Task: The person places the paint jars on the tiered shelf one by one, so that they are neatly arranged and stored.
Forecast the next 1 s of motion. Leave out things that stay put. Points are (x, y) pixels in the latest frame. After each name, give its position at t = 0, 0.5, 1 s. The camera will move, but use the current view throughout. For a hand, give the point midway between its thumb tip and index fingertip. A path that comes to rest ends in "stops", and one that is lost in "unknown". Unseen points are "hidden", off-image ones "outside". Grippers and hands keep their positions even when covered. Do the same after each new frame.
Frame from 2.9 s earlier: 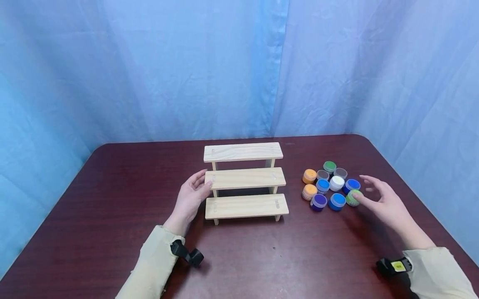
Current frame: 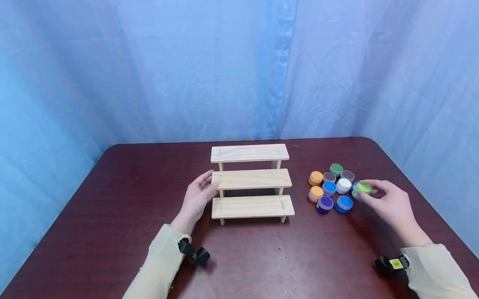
lime green paint jar: (362, 191) (347, 185) (326, 172)
right hand: (361, 188) (347, 180) (325, 168)

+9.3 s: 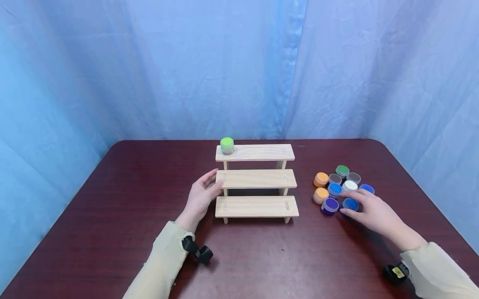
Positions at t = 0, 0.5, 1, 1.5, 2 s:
medium blue paint jar: (350, 206) (349, 207) (350, 207) (351, 205) (350, 194)
right hand: (342, 203) (343, 206) (345, 207) (348, 202) (348, 192)

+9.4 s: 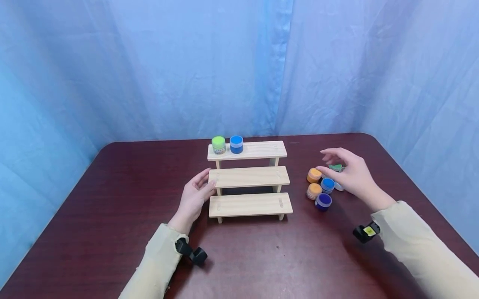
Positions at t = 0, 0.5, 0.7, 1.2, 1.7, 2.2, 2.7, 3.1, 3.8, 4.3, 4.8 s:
royal blue paint jar: hidden (357, 187) (357, 187) (357, 187) (357, 187) (357, 187) (358, 187) (358, 187) (367, 182) (370, 173) (358, 168)
right hand: (322, 161) (349, 168) (356, 170) (364, 176) (360, 182) (357, 188) (357, 187) (357, 187) (368, 181) (370, 173) (360, 169)

